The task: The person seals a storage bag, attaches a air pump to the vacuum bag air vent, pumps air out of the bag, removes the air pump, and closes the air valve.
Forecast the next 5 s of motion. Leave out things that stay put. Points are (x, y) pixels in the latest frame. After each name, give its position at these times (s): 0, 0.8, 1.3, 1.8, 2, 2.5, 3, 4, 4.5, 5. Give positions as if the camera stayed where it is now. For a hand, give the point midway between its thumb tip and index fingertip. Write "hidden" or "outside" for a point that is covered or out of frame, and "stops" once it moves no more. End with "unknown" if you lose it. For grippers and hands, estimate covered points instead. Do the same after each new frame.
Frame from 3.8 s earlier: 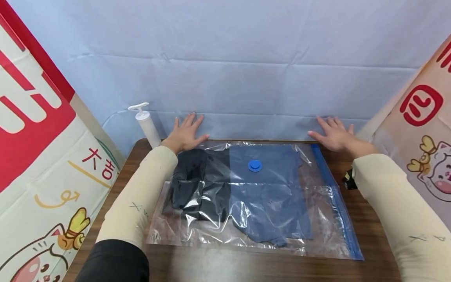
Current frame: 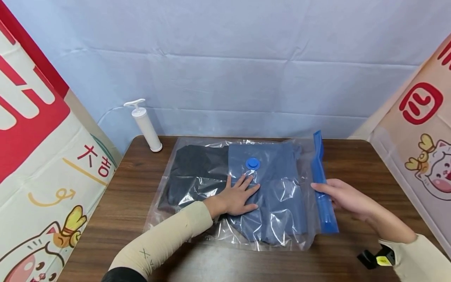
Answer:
clear vacuum storage bag with blue zip and clothes inside: (247, 192) (239, 192) stops
right hand: (322, 193) (276, 183) (272, 178) (269, 176) (268, 175) (267, 177) (257, 180) stops

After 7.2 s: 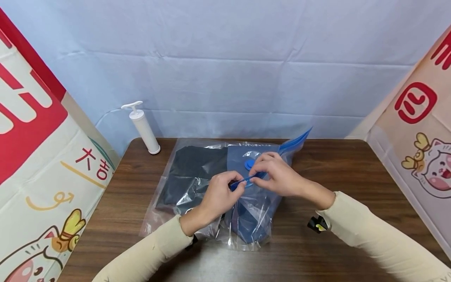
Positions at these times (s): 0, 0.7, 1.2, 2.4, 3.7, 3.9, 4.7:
left hand: (250, 184) (247, 184) (248, 183) (251, 183) (255, 183) (256, 183) (259, 180)
right hand: (255, 180) (258, 178) (258, 177) (261, 176) (265, 175) stops

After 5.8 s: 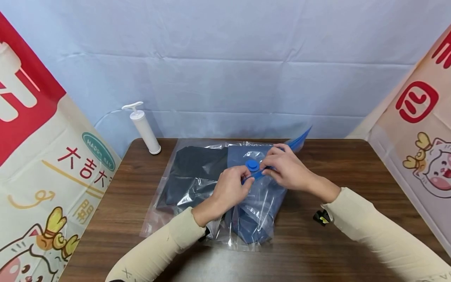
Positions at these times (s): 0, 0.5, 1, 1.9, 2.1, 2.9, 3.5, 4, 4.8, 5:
left hand: (257, 181) (260, 178) (260, 178) (263, 176) (261, 179) (264, 177) (263, 177) (266, 178) stops

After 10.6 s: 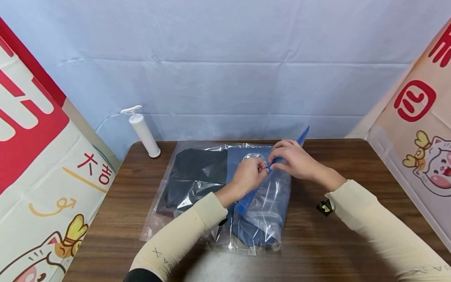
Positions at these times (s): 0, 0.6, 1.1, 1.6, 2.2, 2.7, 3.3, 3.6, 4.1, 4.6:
right hand: (275, 167) (277, 166) (280, 165) (279, 165) (278, 161) (278, 161) (281, 160) (281, 160) (281, 160) (284, 157)

